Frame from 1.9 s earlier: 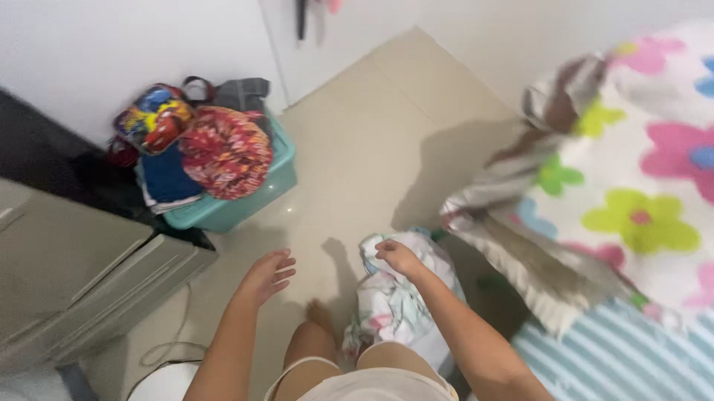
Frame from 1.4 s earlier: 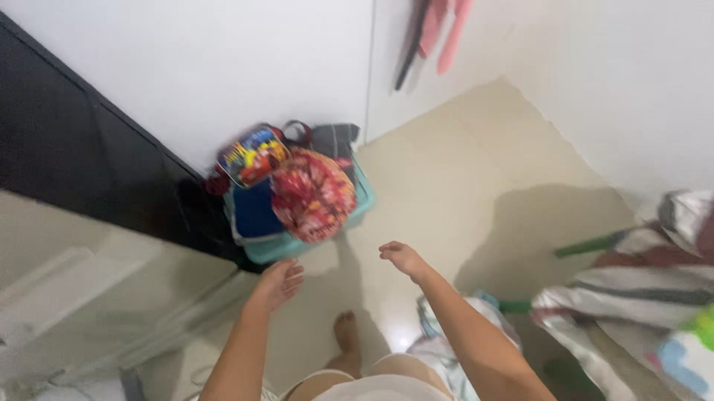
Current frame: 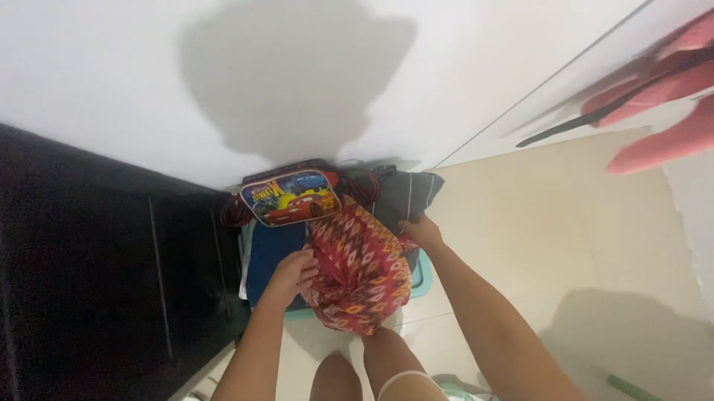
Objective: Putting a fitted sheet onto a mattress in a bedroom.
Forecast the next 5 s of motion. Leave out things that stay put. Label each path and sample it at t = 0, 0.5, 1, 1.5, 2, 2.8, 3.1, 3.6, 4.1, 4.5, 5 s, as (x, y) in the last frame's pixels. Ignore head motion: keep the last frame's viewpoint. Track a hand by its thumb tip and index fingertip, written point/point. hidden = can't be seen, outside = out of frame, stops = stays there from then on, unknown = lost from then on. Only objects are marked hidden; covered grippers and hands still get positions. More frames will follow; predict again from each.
red patterned cloth: (357, 271) (367, 247) (340, 238) (317, 235) (332, 215) (342, 244) (344, 236) (363, 268) stops
grey and blue star-print fitted sheet: (404, 197) (406, 166) (413, 108) (448, 66) (481, 91) (464, 149) (506, 148) hidden hidden (395, 243) (509, 382)
left hand: (310, 251)/(310, 248) (323, 242)/(327, 239) (354, 252)/(320, 226) (297, 234)/(282, 223) (298, 220)/(281, 213) (306, 221)/(303, 225) (270, 229)/(273, 223) (399, 211)/(347, 169) (318, 169)/(333, 163) (257, 144)/(239, 137) (161, 187)/(161, 161)
right hand: (400, 225)/(410, 221) (402, 205)/(407, 207) (386, 189)/(380, 182) (444, 160)/(438, 151) (479, 142)/(471, 135) (526, 139)/(510, 143) (573, 132)/(552, 127) (476, 138)/(459, 143) (517, 130)/(499, 121) (539, 129)/(501, 118) (709, 166)/(691, 124)

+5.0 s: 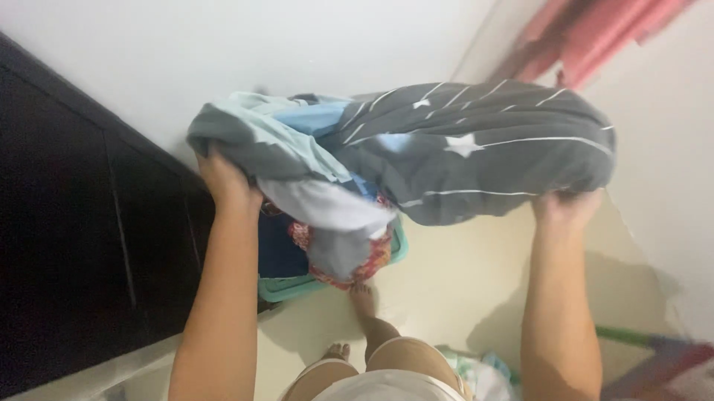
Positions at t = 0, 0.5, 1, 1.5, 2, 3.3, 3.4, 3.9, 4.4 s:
grey and blue star-print fitted sheet: (402, 156) (426, 260) outside outside outside outside outside outside outside
left hand: (212, 131)/(213, 119) (280, 162)/(303, 153) (453, 244)/(466, 247) outside outside outside outside outside outside
right hand: (599, 148)/(580, 117) (652, 304)/(628, 268) outside outside outside outside outside outside outside

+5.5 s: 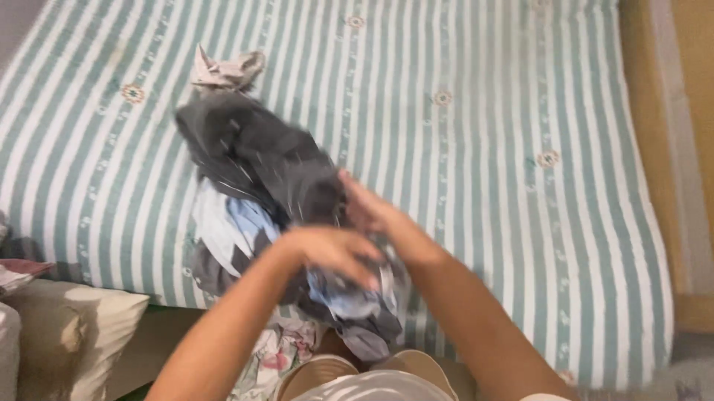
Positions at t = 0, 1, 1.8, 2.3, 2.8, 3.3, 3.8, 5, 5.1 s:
grey and blue star-print fitted sheet: (284, 195) (376, 202) (387, 65) (418, 173) (389, 176) (403, 211) (421, 213) (455, 255) (451, 251)
left hand: (373, 288)/(378, 281) (321, 259)/(310, 255) (226, 63)/(203, 26) (281, 253)/(278, 249) (413, 278)/(410, 249) (429, 376)/(423, 371) (388, 376)/(381, 371) (614, 371)/(617, 354) (614, 375)/(618, 361)
right hand: (342, 180)/(327, 197) (525, 186)/(516, 171) (595, 50)/(575, 35) (601, 258)/(589, 238) (518, 285)/(509, 275) (585, 275)/(565, 264) (617, 274)/(568, 269) outside outside

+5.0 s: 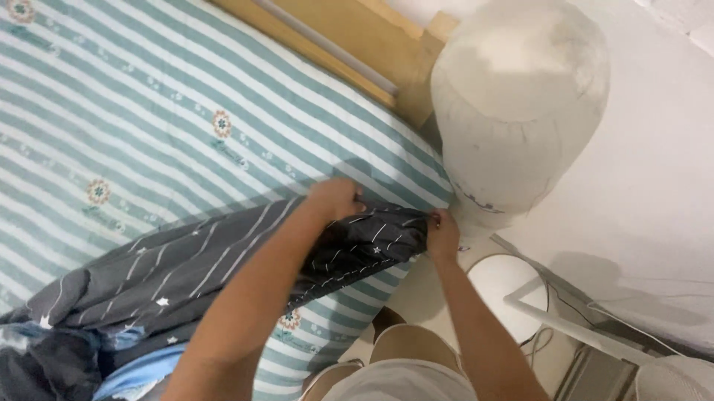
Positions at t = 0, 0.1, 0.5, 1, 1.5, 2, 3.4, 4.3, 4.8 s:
grey and blue star-print fitted sheet: (195, 284) (192, 282) (211, 266) (229, 249) (336, 217) (342, 195) (333, 210) (310, 208) (293, 240)
green and white striped mattress: (145, 150) (145, 150) (145, 150) (145, 150) (145, 150) (145, 150) (184, 98) (145, 67) (145, 67)
left hand: (362, 211)/(357, 195) (366, 213)/(364, 197) (372, 212)/(370, 200) (370, 177)/(366, 175) (388, 101)/(384, 94) (322, 43)/(317, 42) (346, 123)/(341, 123) (259, 134)/(245, 133) (223, 172)/(227, 183)
right hand: (433, 217)/(432, 210) (439, 217)/(441, 209) (446, 209)/(439, 205) (449, 197)/(439, 198) (442, 176)/(437, 174) (452, 152)/(439, 158) (430, 139)/(425, 141) (436, 148)/(426, 151) (369, 105)/(374, 108)

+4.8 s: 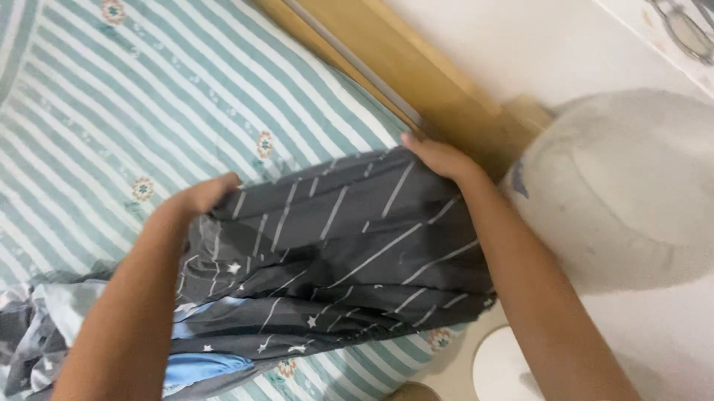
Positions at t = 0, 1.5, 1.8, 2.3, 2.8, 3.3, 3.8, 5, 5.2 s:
grey and blue star-print fitted sheet: (301, 267) (253, 324) (253, 324) (253, 324) (206, 311) (204, 311) (163, 338) (91, 378) (83, 380)
green and white striped mattress: (145, 128) outside outside outside outside outside outside outside outside
left hand: (236, 182)/(239, 192) (258, 141)/(248, 161) (252, 154)/(249, 175) (276, 203)/(280, 209) (285, 275)/(298, 247) (173, 263)/(162, 253) outside outside outside
right hand: (405, 136)/(408, 136) (331, 259)/(338, 235) (328, 225)/(348, 177) (188, 162)/(198, 121) (208, 236)/(197, 212) (217, 246)/(213, 221) (159, 260)/(204, 245) (207, 236)/(237, 221) (205, 238)/(234, 222)

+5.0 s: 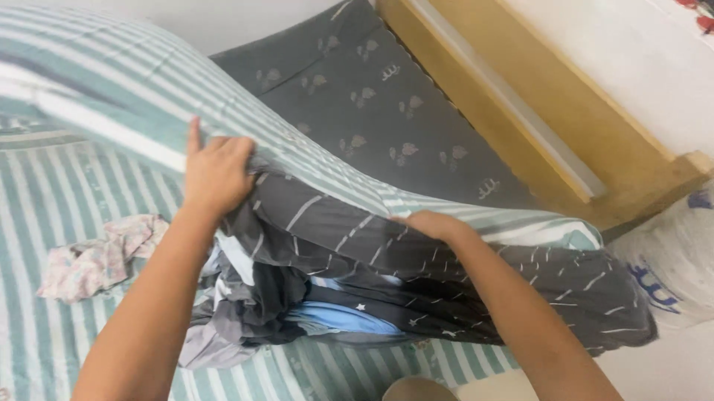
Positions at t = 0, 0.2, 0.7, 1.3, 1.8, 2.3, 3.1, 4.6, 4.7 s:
grey and blue star-print fitted sheet: (335, 273) (345, 266) (340, 261) (289, 281) (269, 283) (263, 313) (258, 307) (280, 295) (279, 294)
green and white striped mattress: (156, 156) (158, 162) (146, 172) (85, 190) (83, 196) (131, 199) (155, 206) (177, 187) (176, 185)
left hand: (249, 170)/(248, 150) (234, 166)/(233, 151) (236, 166)/(231, 151) (224, 197)/(218, 208) (61, 234)/(57, 260) (57, 287)/(56, 288) (84, 257)/(90, 267) (177, 233)/(156, 243) (176, 229)/(158, 240)
right hand: (394, 219)/(404, 221) (415, 212)/(420, 215) (355, 207)/(353, 180) (246, 207)/(248, 171) (262, 194)/(243, 144) (210, 158)/(242, 103) (329, 217)/(321, 204) (310, 237)/(313, 204) (270, 240)/(271, 199)

